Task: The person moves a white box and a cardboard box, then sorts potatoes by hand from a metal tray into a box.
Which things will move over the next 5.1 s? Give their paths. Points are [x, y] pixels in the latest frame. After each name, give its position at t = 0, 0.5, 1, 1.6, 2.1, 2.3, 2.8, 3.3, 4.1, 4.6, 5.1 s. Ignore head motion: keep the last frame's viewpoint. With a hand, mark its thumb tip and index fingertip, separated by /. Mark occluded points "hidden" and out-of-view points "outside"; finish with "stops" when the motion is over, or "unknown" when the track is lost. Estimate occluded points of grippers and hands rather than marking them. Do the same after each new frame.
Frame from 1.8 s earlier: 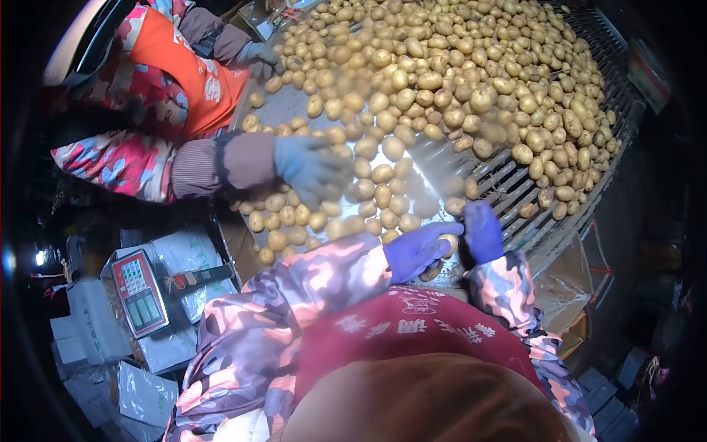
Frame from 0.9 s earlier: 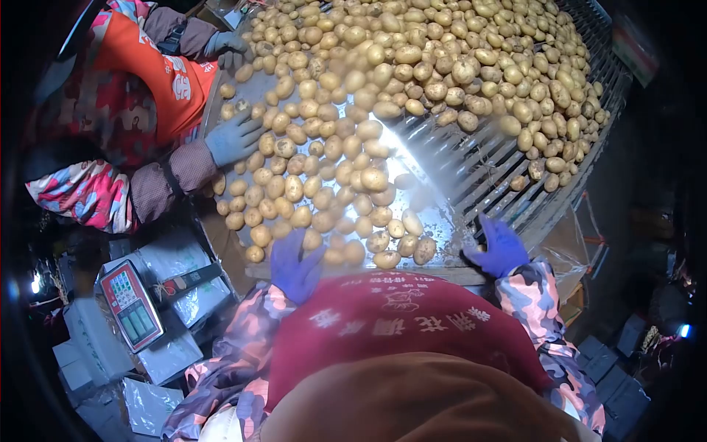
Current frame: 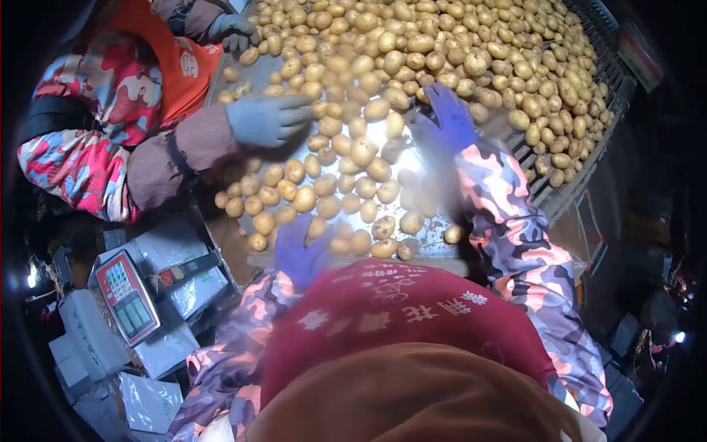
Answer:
left hand: [324, 252]/[331, 233] [325, 252]/[328, 231] [326, 253]/[328, 230] [419, 154]/[422, 120] [381, 164]/[376, 135] [373, 152]/[369, 128] [406, 124]/[398, 118] [402, 92]/[394, 84] [389, 100]/[388, 93] [374, 100]/[379, 93] [384, 100]/[390, 88]
right hand: [418, 121]/[423, 93] [453, 226]/[456, 198] [409, 93]/[413, 65] [492, 178]/[499, 152] [472, 91]/[478, 69] [469, 74]/[479, 52] [451, 90]/[451, 81] [442, 83]/[437, 71] [518, 153]/[517, 143] [451, 170]/[449, 159] [457, 156]/[458, 141]

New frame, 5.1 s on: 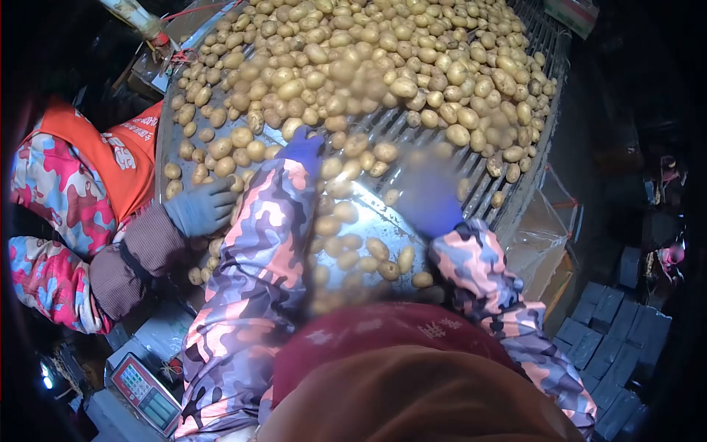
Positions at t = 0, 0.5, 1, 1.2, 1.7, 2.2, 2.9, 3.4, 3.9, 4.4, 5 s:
handful of small potatoes: hidden hidden [388, 188] [393, 206] [404, 233] [490, 273] [508, 313] hidden hidden hidden hidden
left hand: [319, 158]/[322, 143] [316, 161]/[321, 148] [323, 155]/[324, 144] [348, 180]/[353, 169] [430, 285]/[442, 261] [392, 272]/[403, 247] [423, 283]/[430, 275] [341, 308]/[353, 294] [347, 301]/[352, 280] [296, 106]/[281, 85] [373, 45]/[364, 39]
right hand: [405, 193]/[402, 176] [382, 184]/[381, 164] [386, 187]/[374, 171] [403, 205]/[383, 188] [409, 241]/[391, 247] [525, 271]/[511, 262] [557, 354]/[556, 350] [511, 193]/[521, 174] [411, 298]/[392, 267] [519, 153]/[535, 133] [508, 106]/[504, 96]

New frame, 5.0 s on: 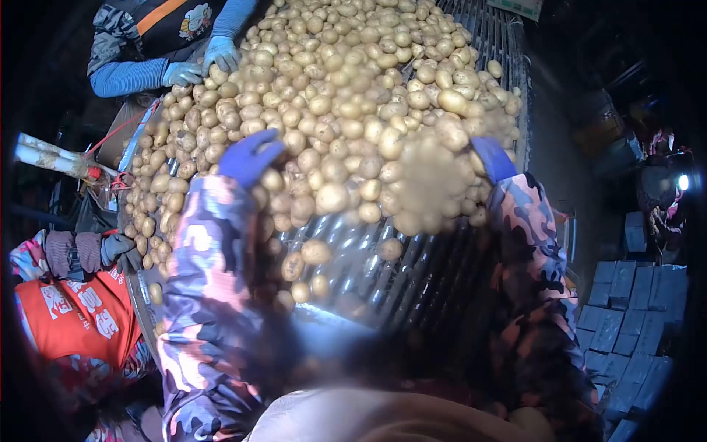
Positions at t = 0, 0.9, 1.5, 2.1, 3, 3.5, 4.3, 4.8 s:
left hand: [278, 148]/[272, 134] [224, 203]/[217, 187] [317, 355]/[309, 331] [321, 424]/[317, 414] [264, 298]/[262, 285] [277, 385]/[264, 358] [252, 283]/[246, 262] [240, 337]/[269, 326]
right hand: [466, 153]/[459, 141] [388, 149]/[390, 135] [344, 335]/[326, 311] [321, 396]/[303, 366] [299, 288]/[295, 272] [329, 362]/[315, 344] [341, 288]/[330, 274] [315, 278]/[315, 264]

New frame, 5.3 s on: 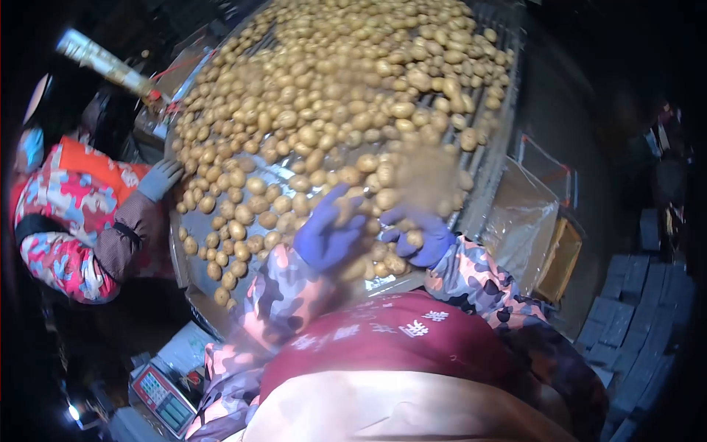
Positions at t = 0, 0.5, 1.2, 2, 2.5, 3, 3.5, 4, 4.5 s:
potato with dark spot: hidden hidden hidden hidden [436, 226] [423, 259] [514, 261] [531, 362] hidden
blemished yellow potato: [345, 210] [507, 200] hidden hidden hidden hidden hidden hidden hidden
small yellow potato: [414, 238] [505, 228] hidden hidden hidden hidden hidden hidden hidden
left hand: [337, 212]/[341, 191] [403, 256]/[401, 212] [379, 254]/[389, 227] [349, 296]/[358, 273] [321, 304]/[320, 281] [325, 257]/[316, 227] [370, 270]/[376, 249] [405, 263]/[429, 231] [356, 293]/[370, 268]
right hand: [398, 248]/[387, 221] [506, 207]/[499, 203] [539, 291]/[541, 285] [457, 221]/[467, 193] [424, 238]/[418, 215] [421, 250]/[405, 241] [508, 261]/[503, 243] [542, 344]/[539, 340] [544, 287]/[548, 276]

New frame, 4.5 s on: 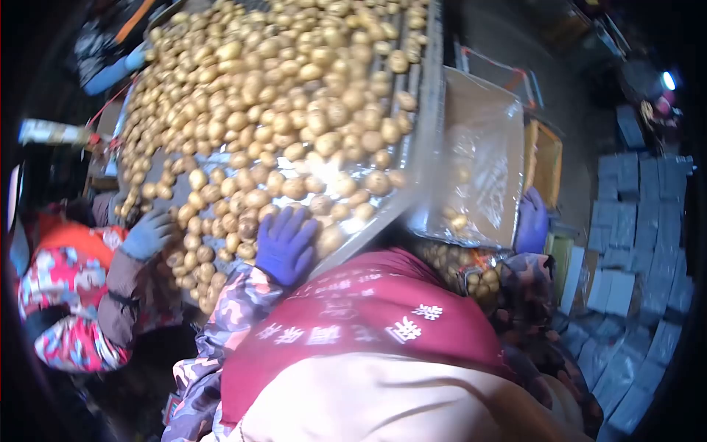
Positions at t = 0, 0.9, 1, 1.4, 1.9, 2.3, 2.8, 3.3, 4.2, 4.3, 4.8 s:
oval yellow potato: hidden hidden [304, 230] [403, 213] hidden hidden hidden hidden hidden hidden hidden
left hand: [307, 250]/[313, 221] [255, 242]/[232, 226] [259, 227]/[240, 210] [252, 233]/[233, 209] [293, 242]/[264, 197] [281, 240]/[265, 213] [260, 292]/[241, 277] [260, 290]/[247, 276] [264, 287]/[239, 268] [266, 288]/[241, 267] [268, 287]/[245, 271]
right hand: [524, 202]/[526, 189] [319, 226]/[312, 223] [299, 221]/[290, 215] [401, 212]/[393, 195] [310, 196]/[306, 181] [481, 90]/[468, 84] [277, 183]/[277, 155] [302, 261]/[284, 256] [305, 251]/[287, 239] [318, 244]/[312, 232] [301, 237]/[287, 208]

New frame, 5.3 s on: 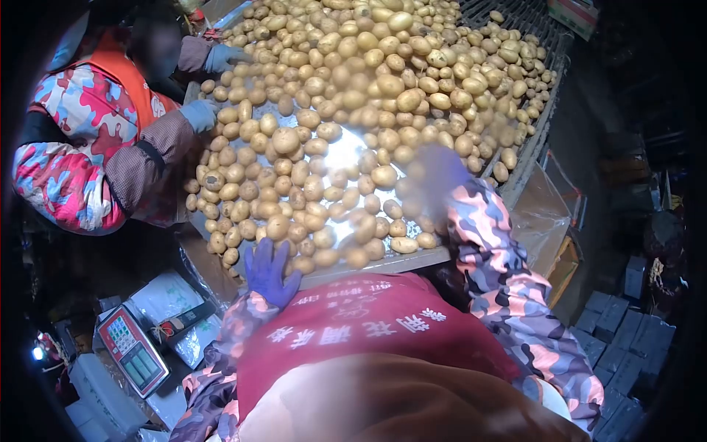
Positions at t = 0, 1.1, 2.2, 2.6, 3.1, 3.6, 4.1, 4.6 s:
right hand: [422, 163]/[420, 154] [403, 157]/[402, 151] [357, 146]/[351, 135] [358, 154]/[353, 144] [440, 174]/[435, 164] [411, 188]/[415, 168] [382, 168]/[381, 148] [377, 178]/[376, 156]

